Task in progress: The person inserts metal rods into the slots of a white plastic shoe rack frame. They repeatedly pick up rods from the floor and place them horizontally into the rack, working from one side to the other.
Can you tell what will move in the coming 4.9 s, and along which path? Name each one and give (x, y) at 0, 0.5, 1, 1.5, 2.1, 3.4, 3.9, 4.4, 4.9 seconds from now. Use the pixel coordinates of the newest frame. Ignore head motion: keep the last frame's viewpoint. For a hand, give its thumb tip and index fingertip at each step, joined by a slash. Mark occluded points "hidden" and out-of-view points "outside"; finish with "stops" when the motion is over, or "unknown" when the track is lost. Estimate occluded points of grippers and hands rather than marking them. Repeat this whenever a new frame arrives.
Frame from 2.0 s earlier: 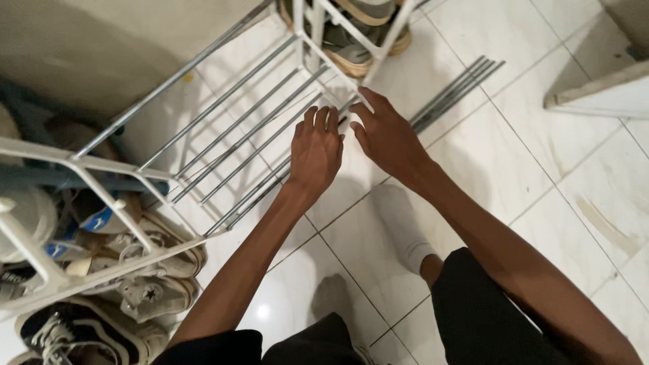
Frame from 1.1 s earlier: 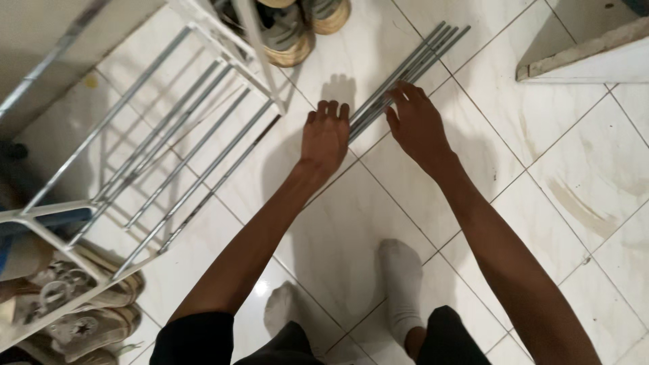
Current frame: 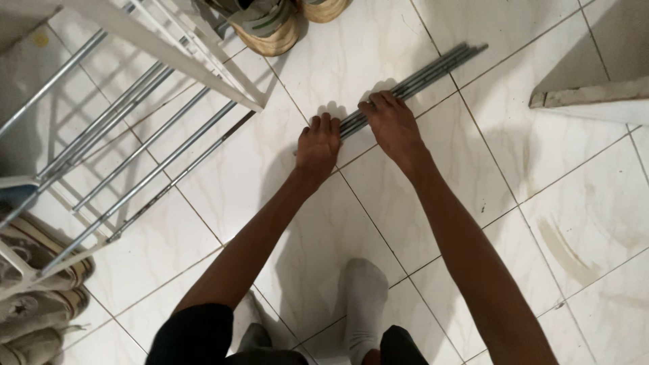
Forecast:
bundle of gray metal rods: (392, 97) (333, 117) (283, 129) (259, 140) (250, 143) (225, 150) stops
single gray metal rod: hidden hidden hidden hidden hidden (54, 186) (34, 180) outside outside
left hand: (338, 143)/(332, 127) (264, 166)/(260, 153) (200, 204)/(200, 190) (179, 207)/(175, 193) (169, 214)/(168, 196) (8, 249)/outside (7, 235)/outside outside outside
right hand: (377, 116)/(365, 105) (306, 140)/(297, 132) (242, 162)/(234, 155) (210, 175)/(205, 174) (201, 176)/(199, 173) (35, 208)/(49, 197) (4, 206)/(21, 187) outside outside

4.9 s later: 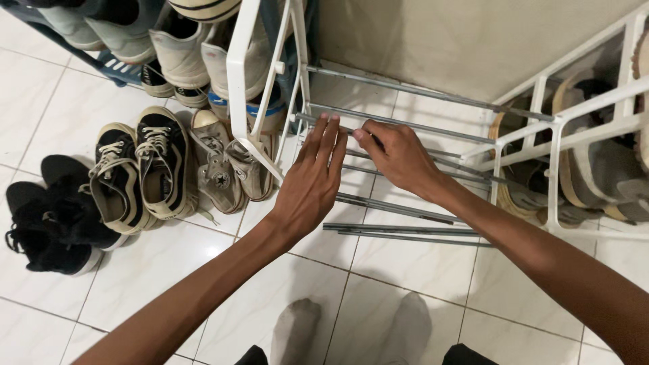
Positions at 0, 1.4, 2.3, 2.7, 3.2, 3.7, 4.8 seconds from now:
single gray metal rod: (402, 149) (415, 125) (422, 129) (416, 130) (417, 132) (418, 136) (440, 140)
left hand: (322, 171)/(340, 130) (321, 155)/(298, 119) (322, 151)/(301, 129) (315, 143)/(299, 128) (324, 144)/(301, 127) (311, 149)/(300, 133) (341, 139)/(337, 129)
right hand: (355, 134)/(365, 143) (342, 115)/(347, 114) (336, 122)/(343, 122) (330, 124)/(335, 124) (330, 122)/(334, 131) (320, 123)/(332, 125) (372, 109)/(381, 114)

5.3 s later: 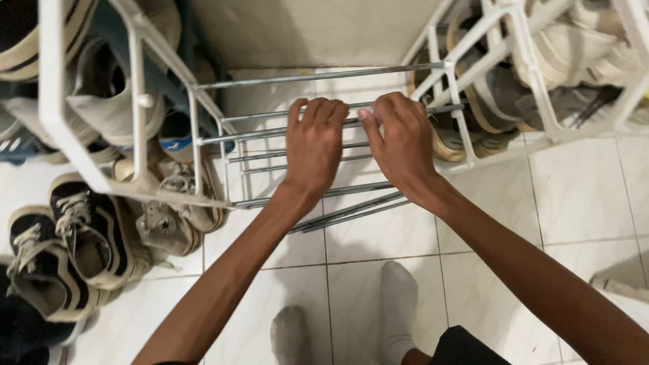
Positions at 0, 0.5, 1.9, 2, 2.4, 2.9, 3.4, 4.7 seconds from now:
single gray metal rod: (332, 124) (349, 122) (337, 127) (336, 127) (340, 128) (342, 131) stops
left hand: (336, 121)/(344, 107) (460, 120)/(468, 100) (455, 114)/(472, 108) (454, 117)/(471, 111) (460, 115)/(465, 111) (438, 128)/(432, 124) (439, 124)/(429, 126) (427, 129)/(420, 125)
right hand: (363, 115)/(375, 116) (448, 151)/(469, 116) (452, 142)/(480, 117) (449, 143)/(482, 117) (448, 148)/(478, 115) (448, 140)/(490, 107) (440, 140)/(462, 114) (437, 135)/(462, 114)

